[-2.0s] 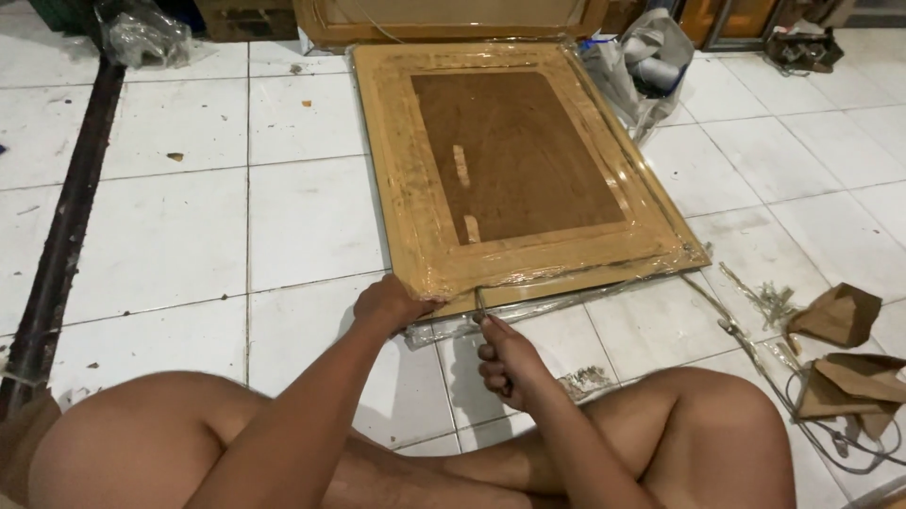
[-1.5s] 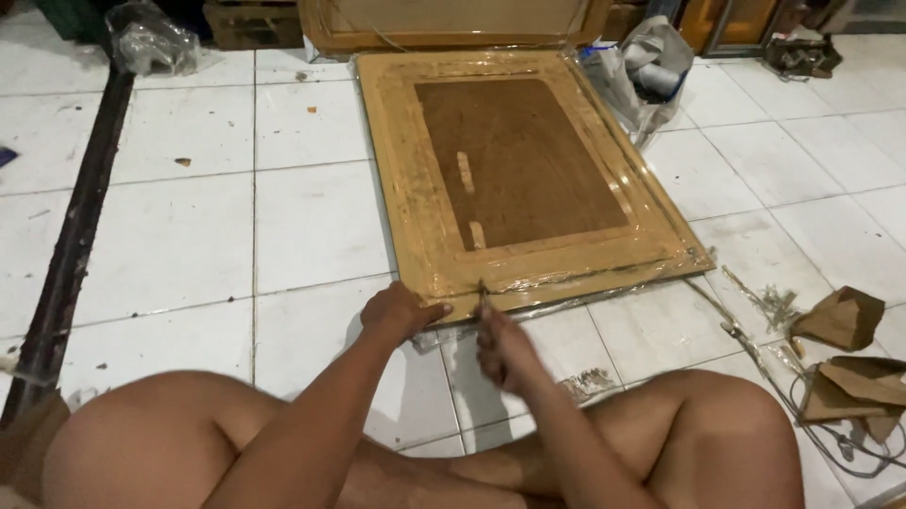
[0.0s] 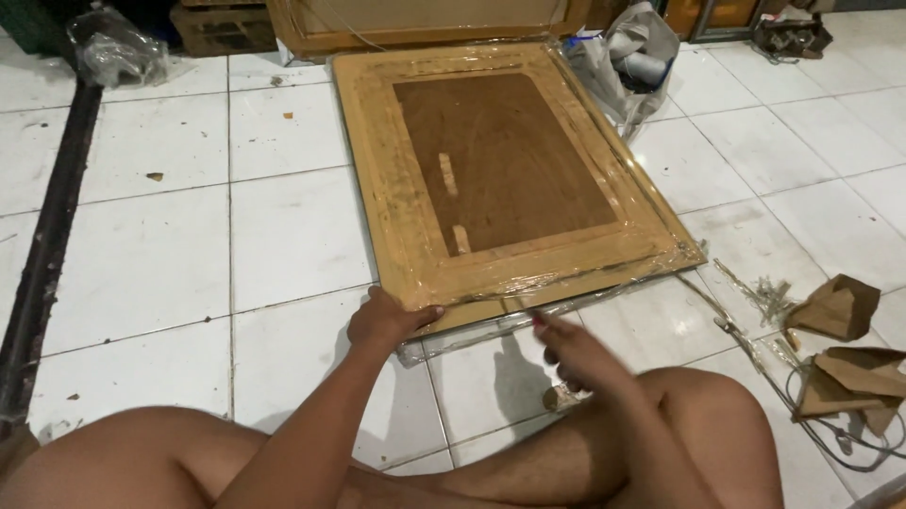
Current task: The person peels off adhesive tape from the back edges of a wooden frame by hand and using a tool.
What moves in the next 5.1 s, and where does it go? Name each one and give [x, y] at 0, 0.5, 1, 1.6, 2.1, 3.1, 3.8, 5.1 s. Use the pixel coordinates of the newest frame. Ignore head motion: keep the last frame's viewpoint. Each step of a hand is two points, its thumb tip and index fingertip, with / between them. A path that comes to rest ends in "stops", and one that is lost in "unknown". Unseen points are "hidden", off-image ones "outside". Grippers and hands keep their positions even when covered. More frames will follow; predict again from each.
red-handled metal tool: [535, 317] [513, 317] [512, 312] [573, 267] [518, 307] [546, 218] [545, 304] [535, 305]
strip of clear adhesive tape: [481, 297] [486, 296] [487, 293] [528, 253] [529, 250] [532, 214] [526, 256] [518, 286]
right hand: [537, 329]/[537, 318] [511, 333]/[515, 318] [509, 332]/[514, 311] [569, 274]/[555, 278] [520, 325]/[520, 307] [523, 224]/[522, 239] [552, 319]/[547, 313] [539, 312]/[525, 314]

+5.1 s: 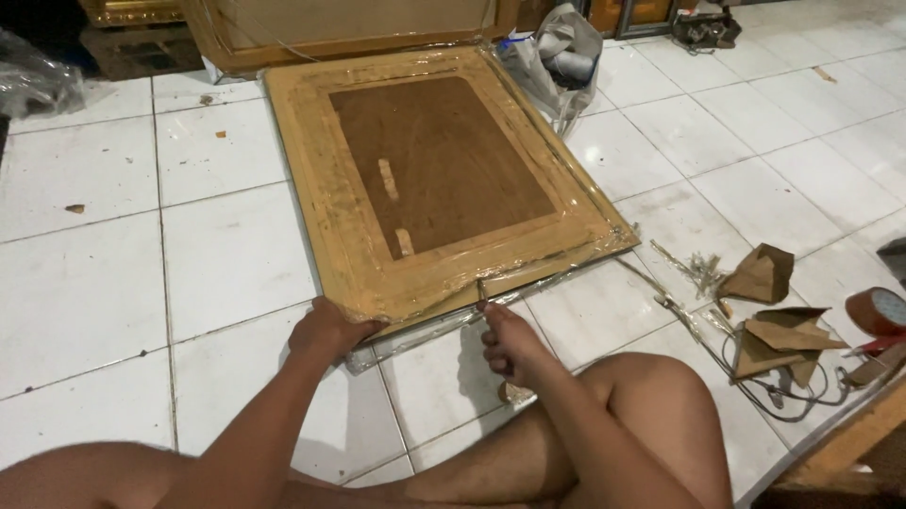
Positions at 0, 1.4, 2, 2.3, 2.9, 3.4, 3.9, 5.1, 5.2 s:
red-handled metal tool: [484, 303] [522, 297] [494, 276] [527, 300] [517, 293] [547, 246] [535, 296] [557, 297] [555, 295]
strip of clear adhesive tape: [467, 286] [494, 278] [482, 276] [499, 278] [497, 277] [515, 262] [512, 266] [524, 250] [513, 248]
left hand: [391, 320]/[333, 314] [457, 324]/[454, 286] [463, 296]/[459, 279] [461, 286]/[463, 275] [459, 289]/[460, 275] [461, 296]/[466, 296] [499, 313]/[482, 264] [520, 237]/[521, 237] [508, 229]/[502, 231]
right hand: [487, 309]/[477, 313] [525, 306]/[525, 303] [496, 276]/[486, 285] [530, 309]/[531, 311] [513, 300]/[513, 303] [546, 256]/[537, 255] [541, 302]/[541, 303] [559, 304]/[562, 309] [558, 300]/[559, 306]

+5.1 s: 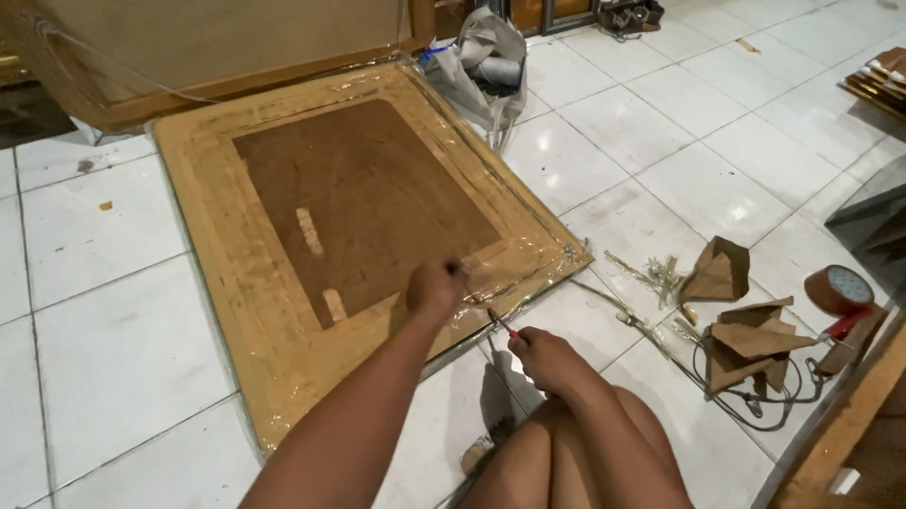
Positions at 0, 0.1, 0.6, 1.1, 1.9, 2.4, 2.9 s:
red-handled metal tool: [510, 331] [507, 330] [501, 324] [496, 328] [525, 321] stops
strip of clear adhesive tape: [469, 283] [456, 283] [390, 276] [397, 273] [486, 248] [473, 238] [506, 259]
left hand: [461, 271]/[464, 270] [446, 265]/[442, 266] [459, 347]/[436, 300] [451, 347]/[441, 304] [501, 229]/[501, 235] [503, 241]/[484, 245] [523, 234]/[522, 256]
right hand: [513, 341]/[518, 342] [510, 337]/[514, 339] [503, 333]/[506, 335] [494, 330]/[496, 336] [524, 333]/[530, 337] stops

